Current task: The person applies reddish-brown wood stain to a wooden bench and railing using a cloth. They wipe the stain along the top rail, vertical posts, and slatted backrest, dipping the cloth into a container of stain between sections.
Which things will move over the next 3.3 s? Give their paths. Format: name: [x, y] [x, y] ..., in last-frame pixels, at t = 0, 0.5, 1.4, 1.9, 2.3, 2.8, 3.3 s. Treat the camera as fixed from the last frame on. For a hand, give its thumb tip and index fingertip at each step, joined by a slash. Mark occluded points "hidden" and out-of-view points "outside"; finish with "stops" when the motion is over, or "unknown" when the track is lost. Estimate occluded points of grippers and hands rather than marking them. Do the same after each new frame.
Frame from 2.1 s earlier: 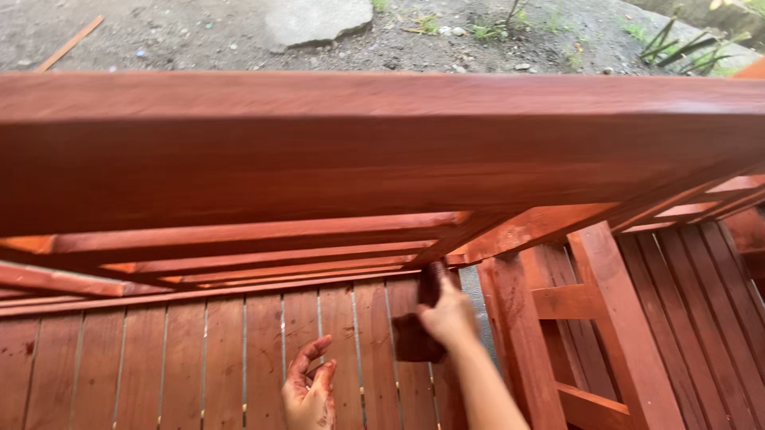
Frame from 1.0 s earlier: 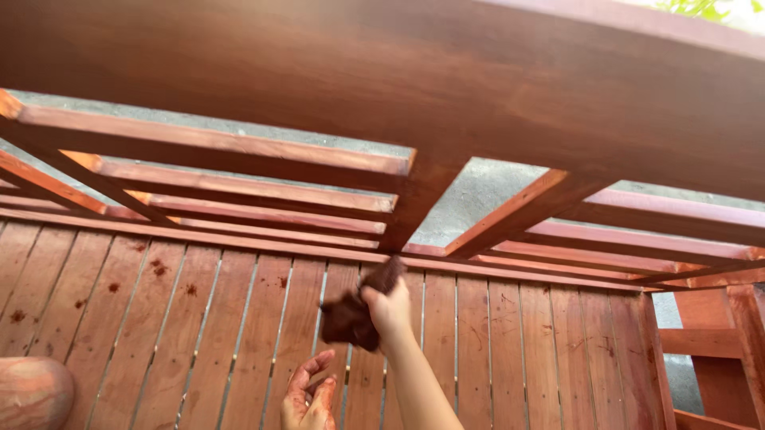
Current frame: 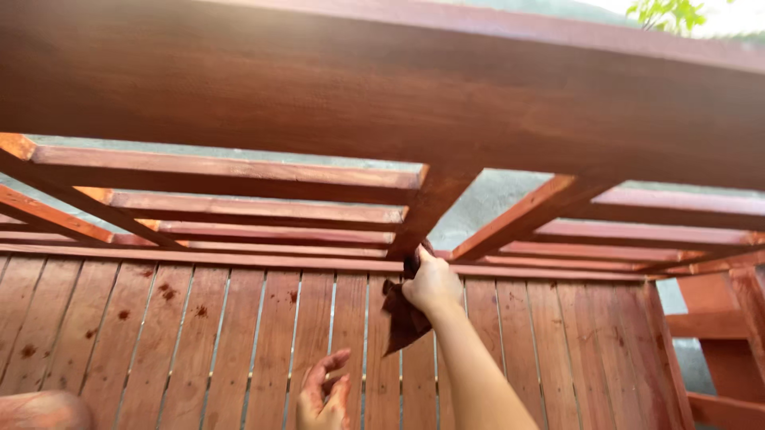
dark brown staining cloth: [405, 306] [429, 288] [400, 307] [409, 269] [382, 299] [415, 268] [400, 310]
left hand: [343, 380]/[343, 355] [370, 382]/[374, 356] [332, 358]/[324, 332] [302, 336]/[298, 319] [323, 348]/[317, 333] [323, 333]/[318, 320] [343, 346]/[333, 323]
right hand: [409, 287]/[412, 248] [417, 296]/[431, 258] [399, 299]/[390, 259] [400, 278]/[399, 233] [377, 291]/[386, 259] [406, 274]/[415, 217] [396, 299]/[394, 271]

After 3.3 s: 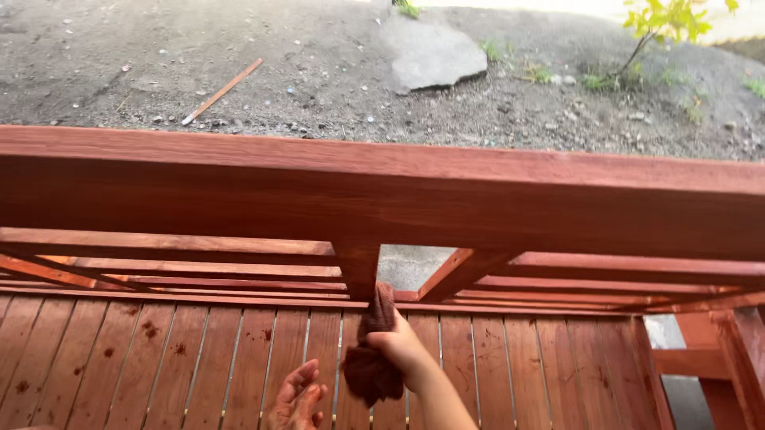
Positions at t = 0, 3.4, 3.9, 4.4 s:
dark brown staining cloth: [373, 349] [366, 320] [356, 383] [310, 354]
left hand: [318, 384]/[311, 360] [378, 356]/[372, 296] [363, 392]/[358, 342] [265, 349]/[305, 319]
right hand: [368, 338]/[369, 307] outside/[456, 425] [409, 376]/[412, 361] [360, 339]/[352, 326]

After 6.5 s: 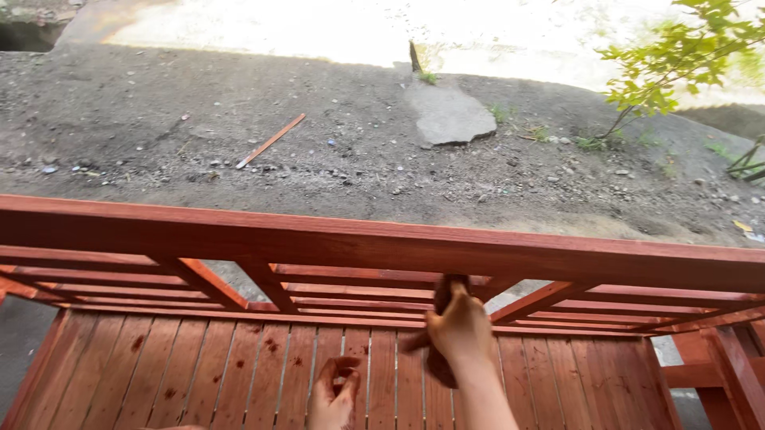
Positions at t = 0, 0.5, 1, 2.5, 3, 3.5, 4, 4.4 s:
dark brown staining cloth: [440, 328] [268, 320] [323, 289] [456, 389] [401, 332] [323, 326] [454, 338] [304, 336]
left hand: [354, 374]/[357, 362] [257, 405]/[256, 395] [298, 406]/[298, 393] [375, 408]/[379, 399] [344, 415]/[349, 406] [292, 398]/[288, 378] [308, 395]/[309, 379] [281, 391]/[282, 372]
right hand: [432, 313]/[456, 285] [258, 297]/[266, 268] [327, 311]/[327, 272] [462, 375]/[473, 334] [394, 345]/[419, 311] [306, 347]/[342, 305] [446, 342]/[477, 316] [308, 336]/[331, 298]

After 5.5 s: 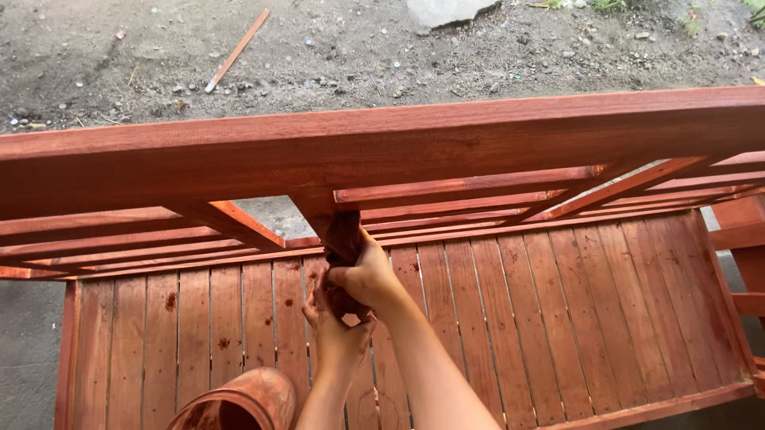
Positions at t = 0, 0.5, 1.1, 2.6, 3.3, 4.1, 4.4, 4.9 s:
dark brown staining cloth: [344, 257] [434, 244] [510, 248] [474, 260] [386, 278] [389, 274] [352, 276] [364, 282]
left hand: [368, 318]/[324, 268] [418, 319]/[392, 271] [465, 337]/[455, 312] [472, 298]/[458, 283] [396, 321]/[370, 299] [407, 310]/[385, 296] [373, 317]/[345, 303] [383, 323]/[356, 303]
right hand: [332, 273]/[337, 225] [435, 256]/[445, 210] [516, 232]/[516, 209] [480, 246]/[491, 210] [386, 261]/[397, 233] [392, 270]/[403, 246] [356, 261]/[358, 221] [360, 265]/[362, 226]

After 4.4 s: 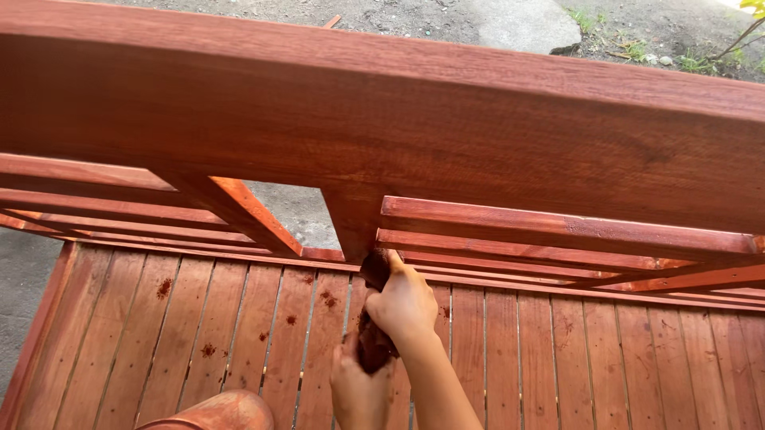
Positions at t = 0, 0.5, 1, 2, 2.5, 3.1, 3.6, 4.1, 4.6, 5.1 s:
dark brown staining cloth: [373, 311] [385, 322] [392, 307] [550, 337] [568, 334] [535, 329] [531, 331] [366, 326] [490, 327] [372, 321]
left hand: [387, 364]/[357, 338] [398, 378]/[370, 344] [429, 379]/[405, 343] [556, 403]/[527, 363] [575, 400]/[550, 361] [525, 392]/[494, 361] [530, 391]/[511, 357] [379, 380]/[354, 350] [474, 380]/[462, 355] [375, 368]/[360, 349]
right hand: [381, 295]/[393, 248] [385, 301]/[397, 254] [397, 304]/[391, 254] [559, 323]/[580, 277] [572, 322]/[587, 284] [539, 312]/[544, 285] [533, 317]/[552, 295] [377, 310]/[389, 260] [490, 318]/[522, 290] [376, 298]/[383, 271]

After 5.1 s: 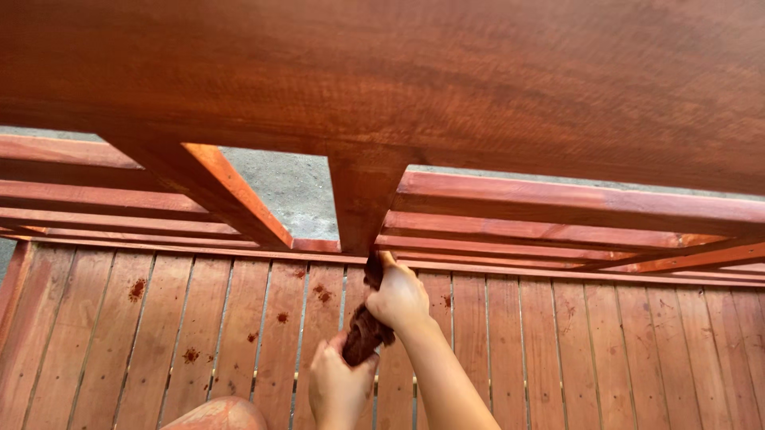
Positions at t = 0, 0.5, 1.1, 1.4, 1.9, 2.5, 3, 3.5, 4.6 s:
dark brown staining cloth: [368, 313] [349, 322] [481, 325] [517, 331] [522, 326] [513, 324] [415, 316] [381, 314] [331, 299]
left hand: [373, 362]/[356, 343] [349, 374]/[341, 369] [490, 369]/[465, 350] [525, 385]/[501, 367] [536, 381]/[512, 366] [521, 371]/[497, 355] [432, 362]/[410, 351] [393, 377]/[372, 347] [345, 350]/[337, 349]
right hand: [372, 289]/[378, 260] [360, 302]/[367, 270] [494, 314]/[499, 267] [535, 327]/[542, 290] [524, 317]/[540, 283] [514, 307]/[535, 266] [417, 291]/[437, 246] [385, 298]/[379, 269] [332, 291]/[349, 226]

